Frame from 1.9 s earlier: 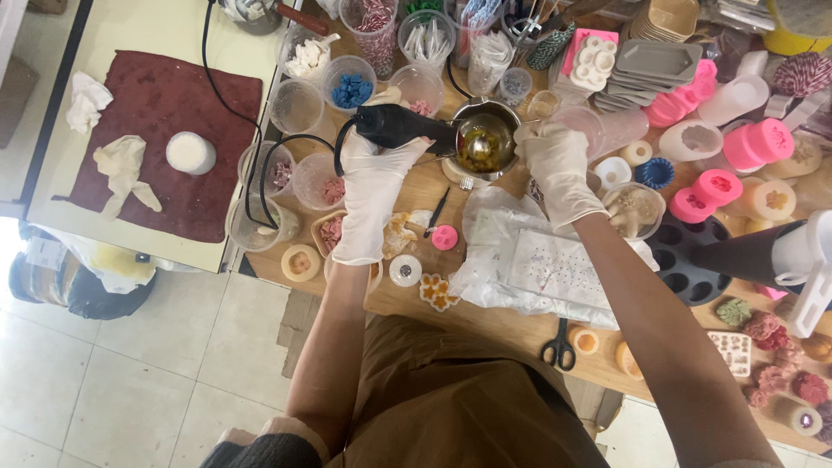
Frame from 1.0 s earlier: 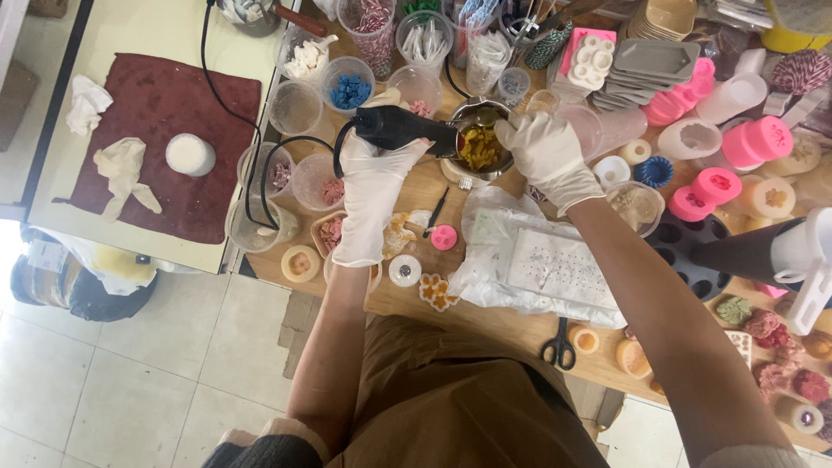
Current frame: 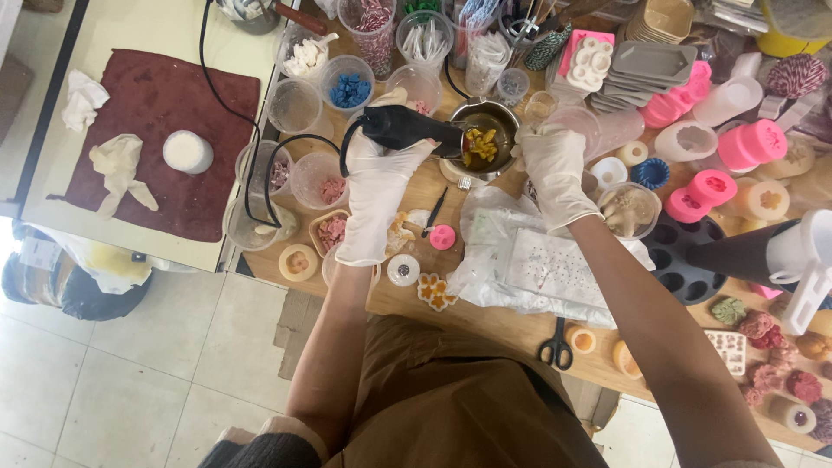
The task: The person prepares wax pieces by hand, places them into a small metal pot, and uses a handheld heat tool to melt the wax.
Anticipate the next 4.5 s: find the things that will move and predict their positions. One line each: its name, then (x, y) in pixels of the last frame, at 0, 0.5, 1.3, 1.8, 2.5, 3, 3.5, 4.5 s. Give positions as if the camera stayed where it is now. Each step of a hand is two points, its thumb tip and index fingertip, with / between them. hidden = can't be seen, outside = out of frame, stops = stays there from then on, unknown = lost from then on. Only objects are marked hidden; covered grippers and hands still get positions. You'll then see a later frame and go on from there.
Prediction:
small metal spoon: (506, 152) (485, 123) (503, 155) (502, 135) (492, 154) (492, 157) (498, 151) (494, 139)
right hand: (523, 129)/(519, 148) (507, 135)/(508, 133) (527, 138)/(521, 145) (522, 122)/(521, 135) (518, 157)/(518, 153) (512, 148)/(507, 154) (513, 158)/(511, 164) (523, 144)/(522, 146)

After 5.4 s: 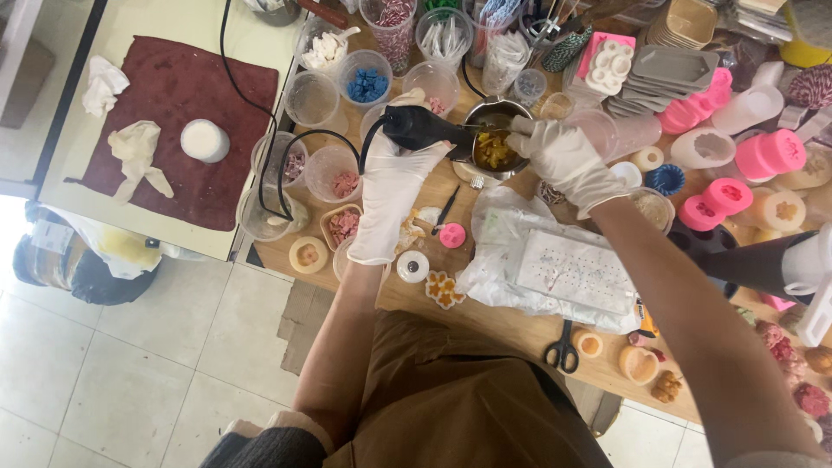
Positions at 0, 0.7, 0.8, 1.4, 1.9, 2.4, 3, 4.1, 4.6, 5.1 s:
black corded heat gun: (424, 129) (425, 127) (425, 127) (432, 129) (434, 131) (436, 130) (426, 128) (443, 132) (442, 129) (433, 129)
small metal spoon: (494, 129) (508, 152) (504, 157) (508, 166) (509, 174) (509, 174) (514, 138) (513, 163) (521, 134) (524, 138)
left hand: (446, 148)/(420, 98) (447, 146)/(421, 100) (447, 146)/(421, 98) (454, 148)/(429, 104) (456, 148)/(431, 103) (457, 149)/(436, 108) (450, 147)/(424, 99) (466, 151)/(449, 116) (464, 150)/(450, 124) (455, 148)/(430, 101)
right hand: (523, 145)/(516, 137) (532, 156)/(529, 146) (528, 160)/(526, 154) (518, 171)/(531, 185) (511, 188)/(511, 199) (511, 187)/(515, 204) (532, 146)/(536, 146) (535, 173)/(534, 169) (537, 145)/(541, 148) (542, 146)/(552, 144)

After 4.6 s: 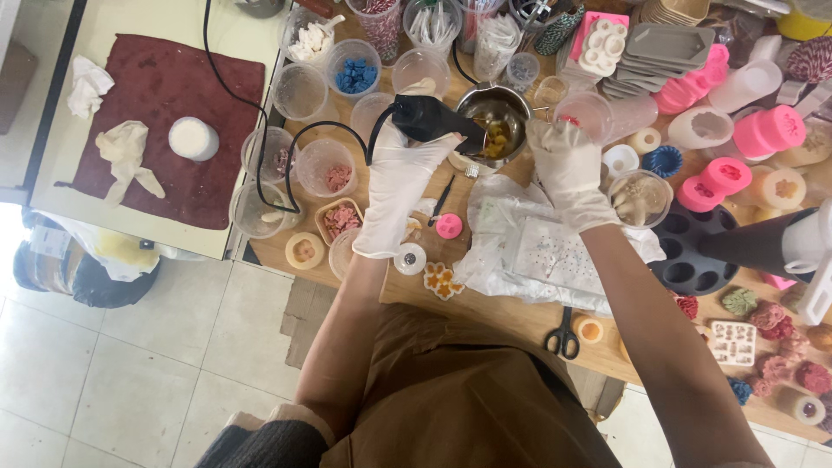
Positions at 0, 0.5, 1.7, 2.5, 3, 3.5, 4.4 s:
small metal spoon: (515, 122) (518, 125) (511, 112) (516, 136) (508, 150) (505, 158) (503, 157)
left hand: (456, 140)/(439, 114) (446, 139)/(418, 90) (449, 139)/(423, 92) (446, 138)/(421, 94) (458, 143)/(442, 115) (455, 144)/(437, 113) (446, 151)/(420, 101)
right hand: (531, 132)/(535, 136) (536, 133)/(547, 131) (532, 125)/(536, 125) (539, 139)/(546, 138) (525, 156)/(528, 154) (517, 163)/(524, 159) (514, 160)/(521, 175)

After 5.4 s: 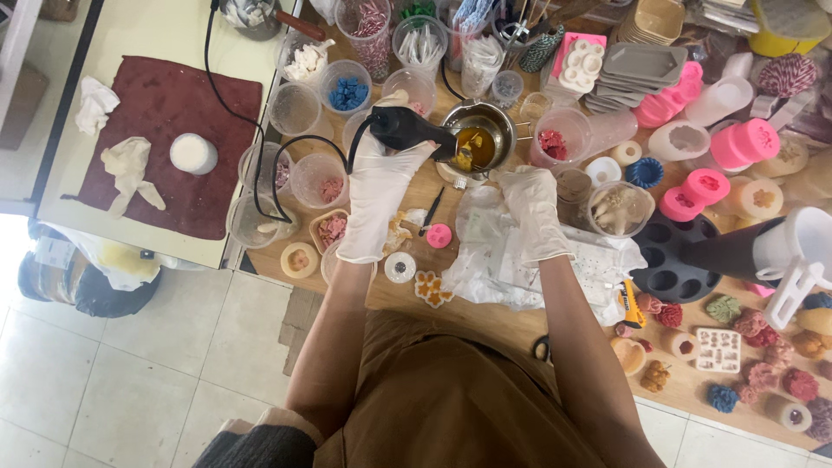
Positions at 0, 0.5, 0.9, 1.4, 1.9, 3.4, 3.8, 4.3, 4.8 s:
black corded heat gun: (408, 130) (412, 129) (413, 131) (421, 132) (418, 130) (423, 131) (426, 132) (424, 131) (417, 131)
small metal spoon: (486, 166) (486, 168) (485, 168) (490, 165) (488, 151) (497, 164) (495, 164) (496, 165) (496, 133)
left hand: (432, 147)/(405, 103) (436, 149)/(413, 105) (435, 149)/(412, 105) (444, 150)/(426, 120) (440, 147)/(418, 109) (446, 147)/(429, 119) (448, 149)/(432, 127) (447, 149)/(430, 124) (440, 149)/(416, 109)
right hand: (493, 175)/(502, 191) (495, 174)/(502, 192) (497, 176)/(505, 192) (498, 173)/(502, 188) (499, 152)/(504, 159) (509, 171)/(522, 176) (508, 175)/(519, 175) (508, 172)/(515, 178) (517, 142)/(513, 141)

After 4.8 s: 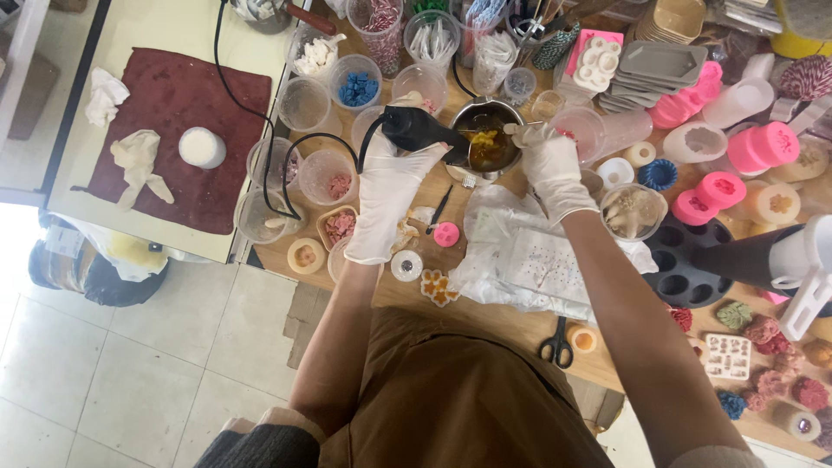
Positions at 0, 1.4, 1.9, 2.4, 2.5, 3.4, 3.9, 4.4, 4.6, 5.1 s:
small metal spoon: (502, 131) (489, 129) (491, 146) (493, 161) (494, 162) (514, 136) (499, 151) (504, 123) (510, 136) (498, 162)
right hand: (523, 140)/(519, 139) (503, 140)/(499, 138) (501, 146)/(495, 150) (521, 147)/(517, 153) (526, 145)/(519, 151) (532, 145)/(528, 139) (518, 147)/(520, 157) (519, 140)/(522, 144) (519, 144)/(521, 146) (521, 158)/(516, 161)

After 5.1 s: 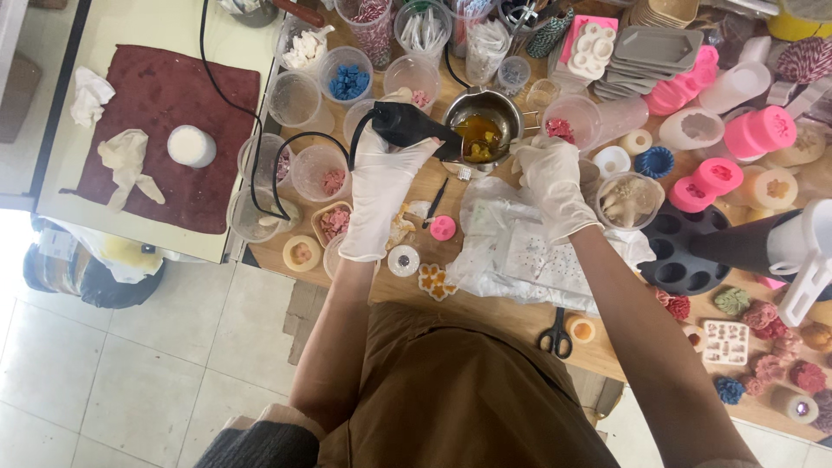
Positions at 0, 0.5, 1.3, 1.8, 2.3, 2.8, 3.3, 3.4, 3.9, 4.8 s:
left hand: (434, 142)/(407, 99) (441, 146)/(419, 105) (440, 145)/(416, 100) (440, 145)/(425, 123) (442, 144)/(429, 125) (441, 145)/(420, 106) (440, 146)/(414, 100) stops
right hand: (517, 150)/(512, 153) (513, 165)/(505, 173) (511, 173)/(510, 182) (513, 177)/(509, 186) (509, 177)/(505, 193) (510, 178)/(512, 196) stops

